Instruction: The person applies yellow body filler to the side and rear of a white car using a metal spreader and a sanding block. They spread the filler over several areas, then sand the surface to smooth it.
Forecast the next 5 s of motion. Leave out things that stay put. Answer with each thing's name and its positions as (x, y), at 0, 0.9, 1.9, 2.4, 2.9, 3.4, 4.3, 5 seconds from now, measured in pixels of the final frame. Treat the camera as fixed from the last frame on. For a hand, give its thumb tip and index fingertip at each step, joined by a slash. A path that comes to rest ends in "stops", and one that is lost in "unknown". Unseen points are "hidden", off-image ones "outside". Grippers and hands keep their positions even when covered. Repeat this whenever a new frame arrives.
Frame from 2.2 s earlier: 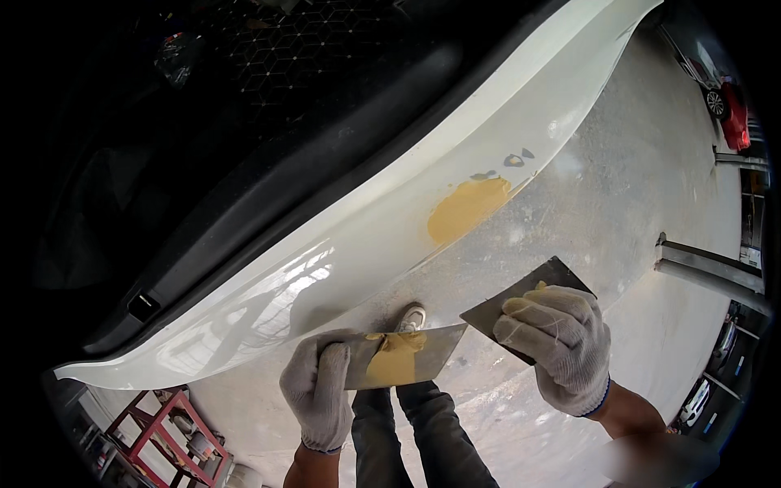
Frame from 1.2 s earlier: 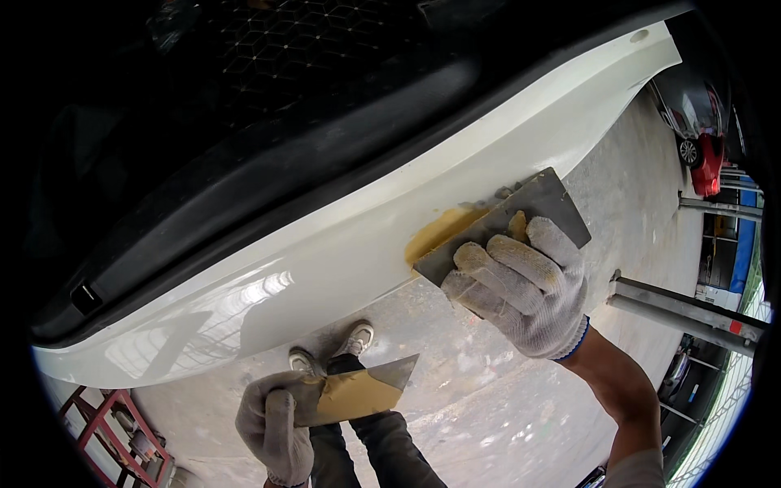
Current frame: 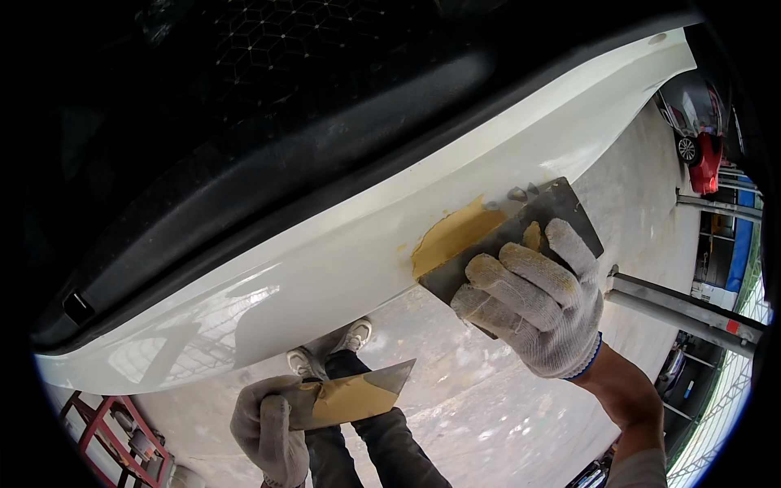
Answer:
metal spreader loaded with yellow filler: (345, 399) (369, 416) (332, 433) (326, 426) (333, 419) (338, 406) (318, 429) (312, 453)
dark metal spreader: (512, 254) (444, 408) (412, 450) (521, 265) (502, 253) (430, 410) (562, 244) (405, 464)
left hand: (271, 397)/(285, 381) (297, 393)/(312, 381) (262, 409)/(276, 398) (243, 406)/(258, 393) (251, 399)/(266, 389) (248, 381)/(263, 366) (236, 407)/(252, 397) (234, 417)/(246, 403)
right hand: (479, 312)/(457, 301) (465, 424)/(443, 402) (427, 470)/(403, 449) (488, 330)/(464, 310) (472, 313)/(462, 294) (461, 411)/(445, 397) (561, 277)/(576, 242) (426, 464)/(405, 446)

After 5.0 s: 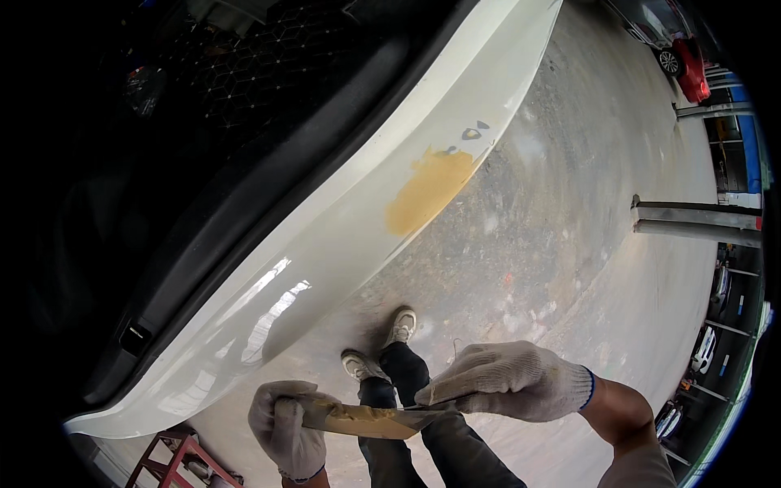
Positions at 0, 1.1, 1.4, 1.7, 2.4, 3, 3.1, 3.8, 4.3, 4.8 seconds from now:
metal spreader loaded with yellow filler: (360, 420) (409, 326) (369, 355) (353, 387) (310, 461) outside outside hidden hidden (151, 446)
dark metal spreader: (439, 406) (456, 310) (416, 301) (373, 347) (309, 420) (258, 452) (252, 457) outside outside (198, 453)
left hand: (285, 399)/(294, 385) (377, 330)/(378, 320) (339, 371)/(342, 361) (347, 395)/(338, 385) (296, 470)/(297, 465) outside outside unknown
right hand: (461, 405)/(434, 387) (462, 311)/(446, 297) (428, 307)/(416, 297) (370, 328)/(358, 322) (309, 419)/(303, 419) (247, 445)/(245, 439) (241, 450)/(238, 443) outside/(188, 478) outside (196, 452)/(201, 455)

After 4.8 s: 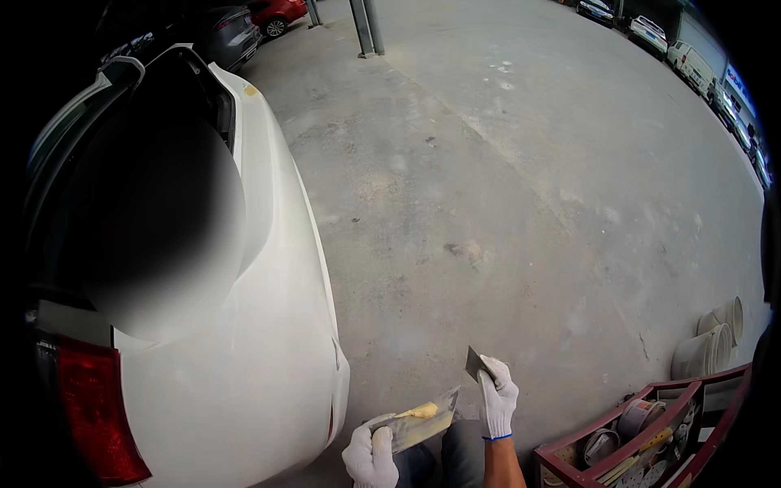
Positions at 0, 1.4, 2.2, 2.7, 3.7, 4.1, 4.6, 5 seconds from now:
metal spreader loaded with yellow filler: (412, 426) (346, 457) (347, 465) (342, 462) (353, 450) (357, 449) (359, 451) (359, 441)
dark metal spreader: (480, 368) (360, 352) (344, 354) (368, 372) (341, 346) (335, 340) (347, 380) (366, 360)
left hand: (381, 429)/(386, 420) (331, 472)/(319, 465) (332, 487)/(315, 482) (325, 475)/(313, 469) (323, 455)/(319, 455) (321, 455)/(310, 454) (323, 455)/(308, 454) (332, 450)/(322, 446)
right hand: (480, 375)/(481, 360) (362, 371)/(355, 364) (343, 377)/(339, 368) (365, 393)/(358, 387) (338, 366)/(332, 355) (336, 364)/(330, 355) (346, 403)/(340, 395) (378, 373)/(372, 359)

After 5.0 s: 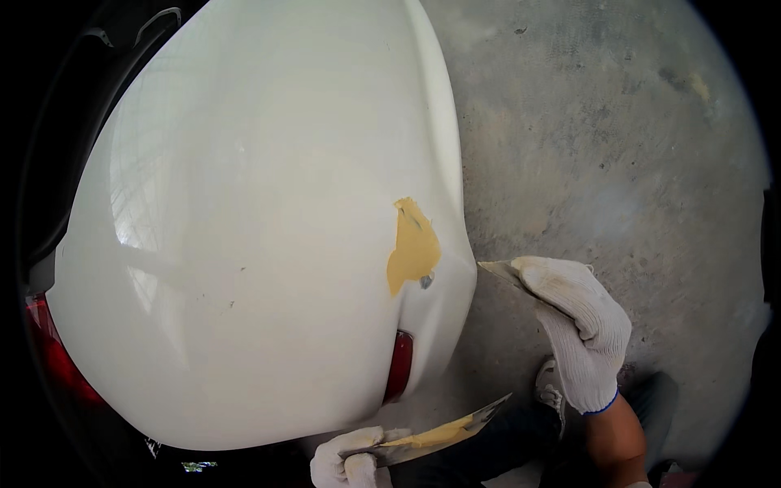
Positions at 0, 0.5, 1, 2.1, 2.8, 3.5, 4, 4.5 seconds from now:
metal spreader loaded with yellow filler: (434, 438) (422, 452) (419, 455) (414, 432) (393, 408) (377, 443) (421, 444) (414, 442)
dark metal spreader: (512, 277) (455, 303) (509, 253) (492, 406) (503, 374) (494, 282) (495, 410) (453, 242)
left hand: (363, 447)/(366, 423) (350, 470)/(352, 441) (359, 442)/(336, 442) (345, 428)/(357, 410) (347, 423)/(344, 421) (319, 448)/(321, 442) (346, 443)/(351, 424) (337, 447)/(332, 430)
right hand: (534, 315)/(524, 281) (445, 349)/(414, 339) (523, 291)/(504, 279) (528, 401)/(507, 392) (493, 428)/(463, 429) (463, 340)/(450, 326) (520, 412)/(493, 410) (444, 307)/(417, 295)

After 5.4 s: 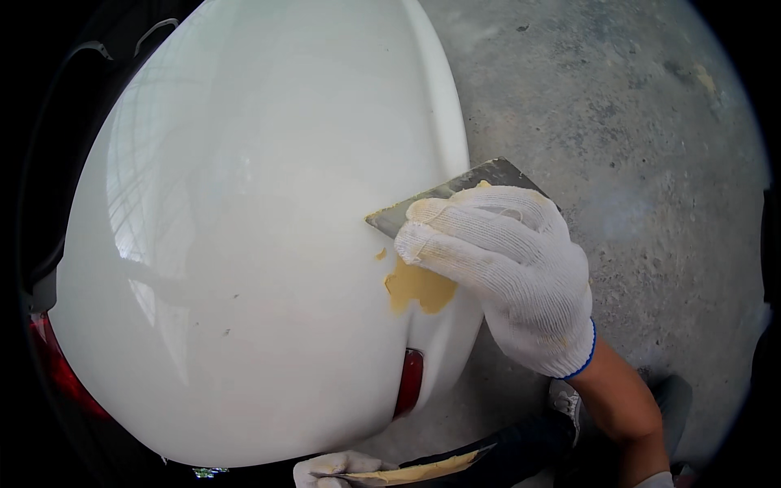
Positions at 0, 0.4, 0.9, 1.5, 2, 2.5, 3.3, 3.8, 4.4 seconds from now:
metal spreader loaded with yellow filler: (421, 471) (420, 461) (420, 470) (427, 469) (426, 470) (439, 467) (411, 473) (408, 428) (425, 419)
dark metal spreader: (461, 205) (482, 356) (450, 170) (488, 201) (427, 193) (491, 225) (538, 303) (562, 390) (547, 414)
left hand: (339, 465)/(345, 466) (337, 463)/(339, 445) (341, 458)/(302, 449) (337, 456)/(311, 445) (337, 454)/(315, 443) (337, 453)/(318, 439) (335, 461)/(324, 444) (334, 434)/(352, 414) (352, 427)/(362, 399)
right hand: (467, 287)/(418, 269) (506, 400)/(472, 398) (480, 213)/(446, 208) (507, 233)/(484, 222) (470, 214)/(441, 194) (516, 243)/(499, 214) (544, 320)/(536, 294) (572, 395)/(558, 377) (519, 470)/(485, 462)

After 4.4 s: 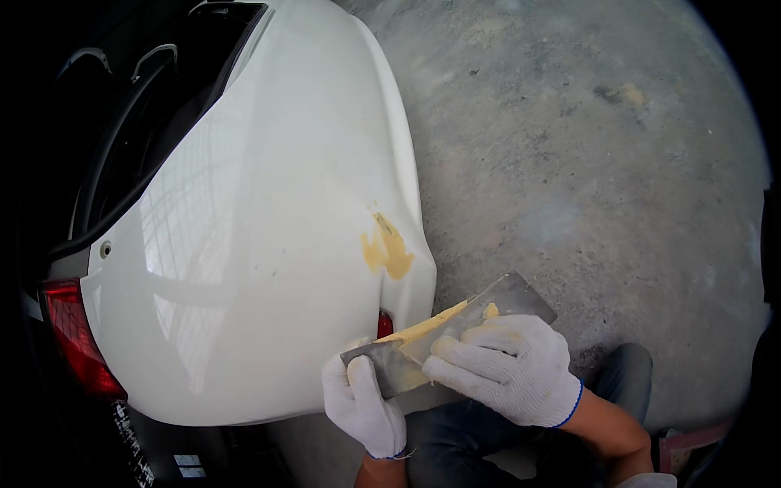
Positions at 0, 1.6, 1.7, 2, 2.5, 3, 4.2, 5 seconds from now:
metal spreader loaded with yellow filler: (400, 355) (384, 389) (368, 387) (379, 385) (382, 384) (380, 388) (393, 368) (401, 390)
dark metal spreader: (480, 329) (454, 358) (443, 344) (385, 152) (384, 168) (419, 175) (481, 346) (386, 129)
left hand: (349, 363)/(355, 345) (343, 385)/(326, 385) (336, 387)/(318, 390) (347, 382)/(324, 385) (349, 383)/(317, 379) (344, 393)/(312, 385) (336, 369)/(335, 357) (336, 397)/(336, 384)
right hand: (473, 380)/(444, 365) (469, 350)/(443, 341) (464, 349)/(439, 344) (406, 173)/(394, 154) (398, 189)/(388, 167) (430, 183)/(423, 163) (501, 340)/(482, 333) (402, 148)/(395, 130)

